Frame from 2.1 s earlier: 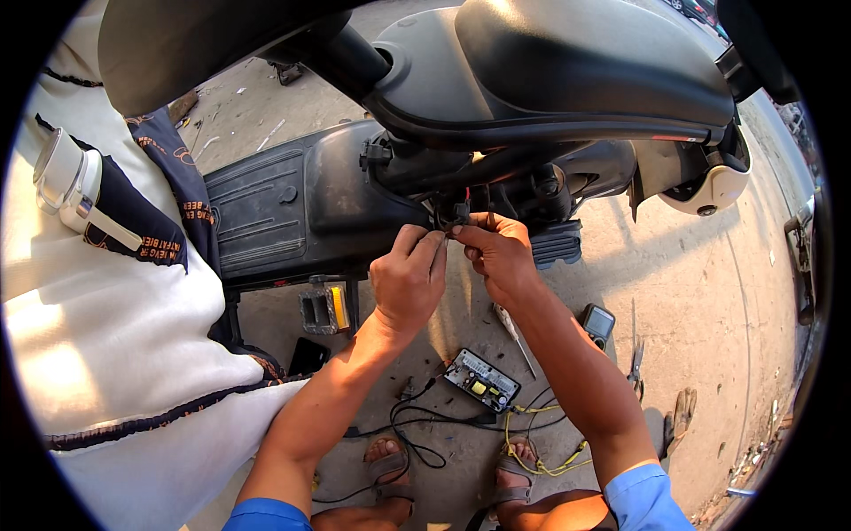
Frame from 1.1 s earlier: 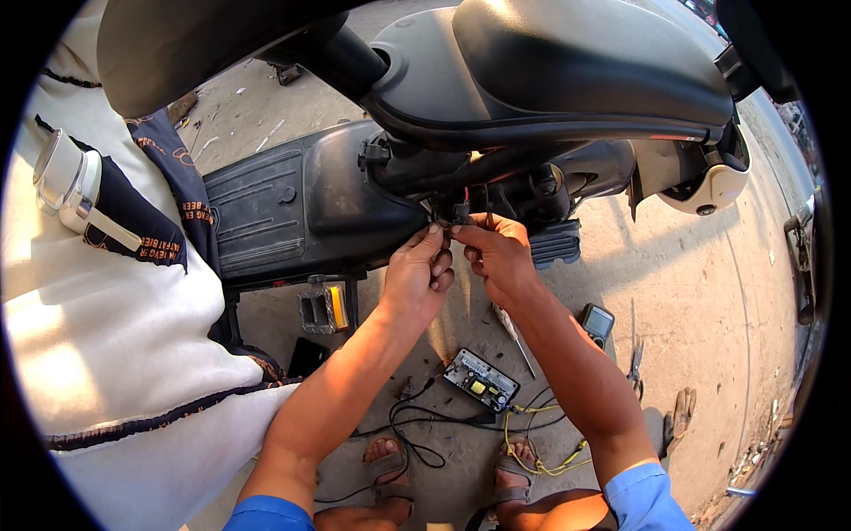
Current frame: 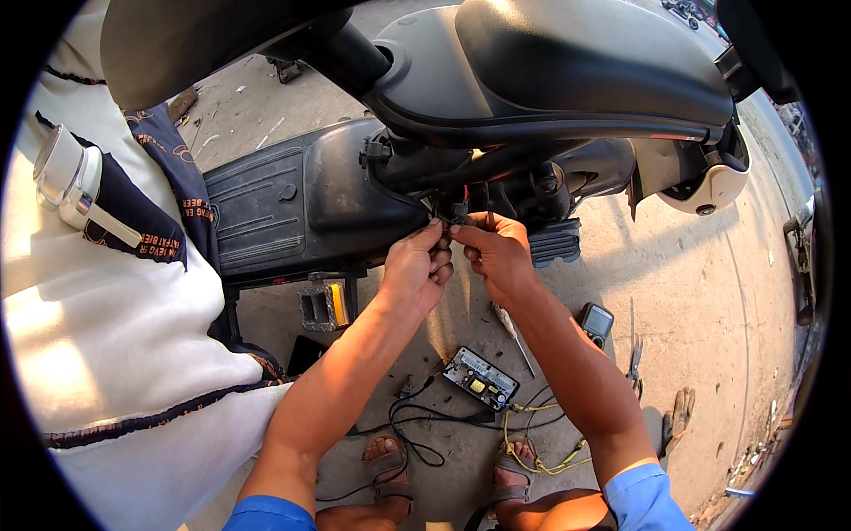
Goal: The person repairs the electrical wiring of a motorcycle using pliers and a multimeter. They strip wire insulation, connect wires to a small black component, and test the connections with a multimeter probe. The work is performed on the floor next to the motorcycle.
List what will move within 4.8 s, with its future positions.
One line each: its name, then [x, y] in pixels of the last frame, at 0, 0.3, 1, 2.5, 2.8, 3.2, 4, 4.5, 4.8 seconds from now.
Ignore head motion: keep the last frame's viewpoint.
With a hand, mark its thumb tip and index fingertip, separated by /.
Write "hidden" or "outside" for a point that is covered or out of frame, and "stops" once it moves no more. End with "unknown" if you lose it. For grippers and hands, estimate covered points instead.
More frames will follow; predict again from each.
black electrical tape roll: [597, 341] [597, 341] [597, 341] [559, 342] [504, 394] [494, 399] [488, 398] stops
left hand: [433, 219]/[439, 230] [428, 216]/[438, 228] [417, 305]/[417, 322] [462, 401]/[462, 390] [481, 398]/[482, 384] [475, 400]/[479, 390] [470, 395]/[471, 390] [478, 391]/[479, 380] [470, 386]/[464, 384]
right hand: [456, 229]/[461, 228] [462, 231]/[461, 226] [497, 302]/[491, 305] [557, 355]/[561, 341] [513, 404]/[508, 383] [499, 405]/[492, 387] [495, 409]/[495, 400] [493, 405]/[491, 398] [466, 403]/[465, 392]

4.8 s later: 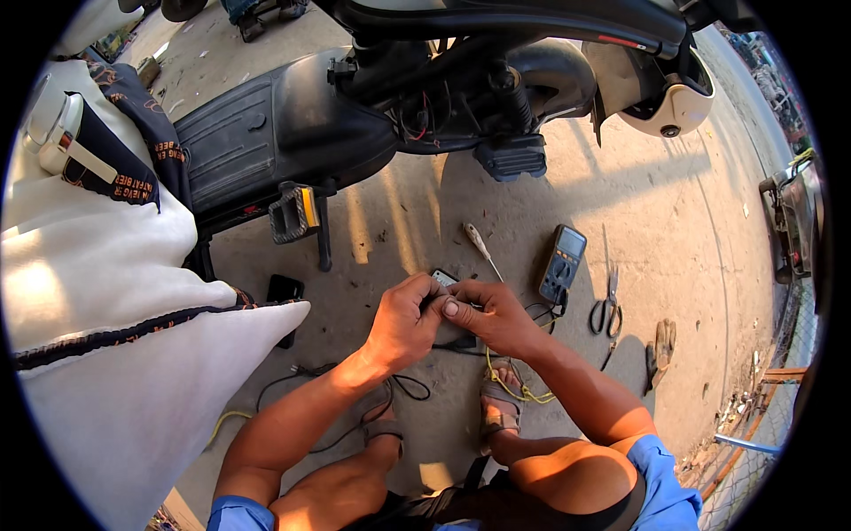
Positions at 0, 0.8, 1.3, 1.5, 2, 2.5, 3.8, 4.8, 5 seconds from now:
black electrical tape roll: [463, 298] [461, 296] [474, 300] [472, 293] [485, 289] [497, 293] [497, 279] [474, 296] [472, 301]
left hand: [446, 295]/[440, 295] [404, 261]/[402, 269] [387, 239]/[383, 255] [390, 238]/[385, 254] [377, 235]/[378, 251] [362, 237]/[363, 249] [401, 245]/[421, 240] [459, 276]/[474, 276] [464, 292]/[476, 284]
right hand: [444, 311]/[442, 304] [454, 301]/[459, 302] [479, 298]/[466, 268] [470, 293]/[460, 283] [488, 288]/[479, 294] [497, 287]/[484, 293] [498, 273]/[491, 285] [486, 310]/[482, 320] [489, 308]/[484, 318]

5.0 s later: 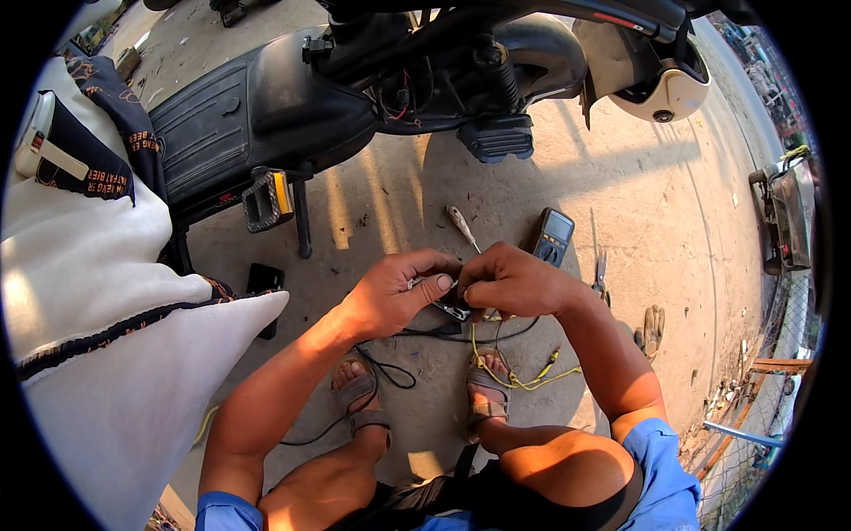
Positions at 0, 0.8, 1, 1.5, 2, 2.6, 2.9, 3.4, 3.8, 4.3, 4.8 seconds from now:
black electrical tape roll: [456, 289] [467, 291] [467, 290] [529, 247] [559, 224] [557, 228] [562, 240] stops
strip of black electrical tape: hidden hidden hidden [438, 291] [404, 265] [409, 242] [416, 213] [407, 174] [401, 162] [387, 168] [382, 158]
left hand: [447, 279]/[460, 271] [464, 299]/[461, 283] [457, 299]/[455, 292] [449, 282]/[440, 284] [418, 250]/[416, 253] [401, 215]/[412, 235] [401, 183]/[416, 200] [393, 152]/[399, 159] [379, 134]/[394, 113] [371, 128]/[381, 114] [376, 120]/[380, 115]
right hand: [474, 296]/[469, 306] [468, 294]/[473, 308] [467, 291]/[469, 302] [483, 236]/[478, 250] [552, 227]/[558, 224] [545, 235]/[554, 222] [448, 210]/[446, 191] [412, 177]/[408, 173] [406, 150]/[403, 154] [391, 141]/[387, 148] [386, 133]/[381, 134]

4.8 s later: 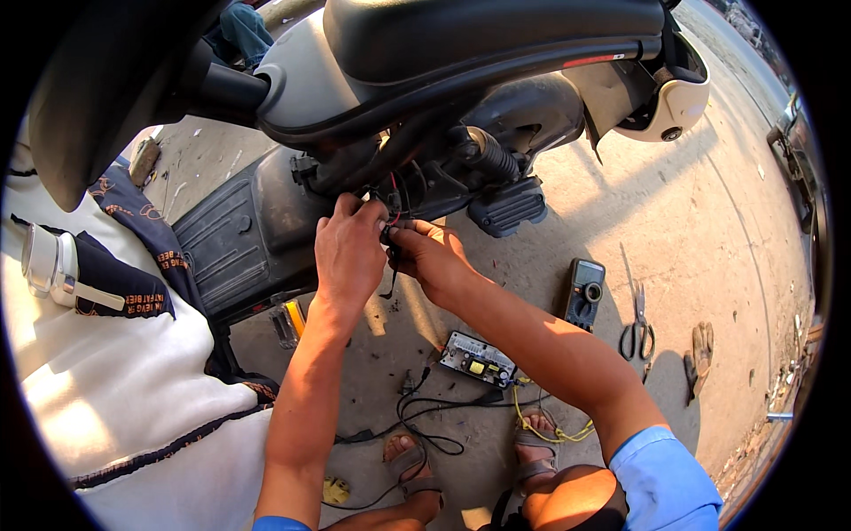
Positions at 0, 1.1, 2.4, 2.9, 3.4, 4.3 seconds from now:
strip of black electrical tape: [392, 258] [402, 254] [403, 247] [390, 233] [393, 218] [379, 204]
left hand: [378, 222]/[381, 216] [378, 224]/[385, 213] [378, 234]/[383, 218] [375, 220]/[381, 213] [385, 217]/[390, 209] [382, 196]/[386, 189]
right hand: [392, 230]/[388, 231] [399, 229]/[396, 224] [409, 208]/[399, 229] [396, 207]/[390, 209] [401, 209]/[401, 210] [405, 208]/[407, 213]

